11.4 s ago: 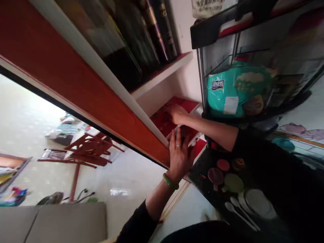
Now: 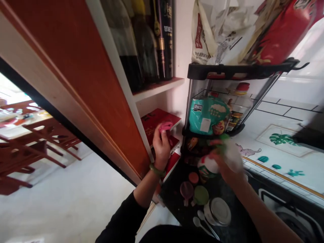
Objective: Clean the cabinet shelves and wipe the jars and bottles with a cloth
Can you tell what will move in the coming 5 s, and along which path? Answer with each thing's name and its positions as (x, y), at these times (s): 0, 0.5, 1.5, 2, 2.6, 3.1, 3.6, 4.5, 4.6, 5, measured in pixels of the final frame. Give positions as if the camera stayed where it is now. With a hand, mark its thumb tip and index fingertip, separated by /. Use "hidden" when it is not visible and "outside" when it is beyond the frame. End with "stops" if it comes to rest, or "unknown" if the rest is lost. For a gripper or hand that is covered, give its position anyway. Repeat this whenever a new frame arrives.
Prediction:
pink cleaning cloth: (165, 128) (162, 156) (159, 156) (149, 167) (143, 175) (139, 173) (140, 177) (144, 174) stops
white and green spray bottle: (212, 163) (175, 125) (182, 134) (169, 129) (185, 142) (188, 151) (193, 159) (200, 152) (200, 150) (201, 148)
left hand: (164, 130)/(167, 124) (158, 166)/(161, 154) (152, 164)/(156, 154) (140, 175)/(146, 162) (132, 187)/(133, 172) (128, 183)/(125, 171) (129, 187)/(131, 173) (136, 182)/(135, 173) (135, 181)/(134, 174) (135, 181)/(138, 170)
right hand: (213, 153)/(213, 144) (165, 119)/(172, 119) (171, 126)/(175, 124) (169, 96)/(167, 106) (180, 112)/(171, 119) (173, 129)/(166, 133) (180, 142)/(172, 142) (188, 134)/(186, 139) (189, 132)/(189, 140) (192, 132)/(194, 139)

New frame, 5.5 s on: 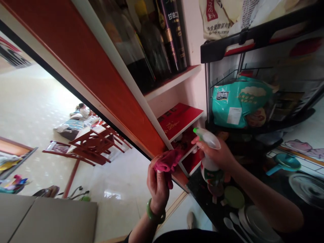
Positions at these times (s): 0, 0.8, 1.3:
white and green spray bottle: (211, 162) (217, 144) (205, 166)
right hand: (195, 142)/(195, 142) (207, 126)/(208, 127) (189, 147)/(190, 145)

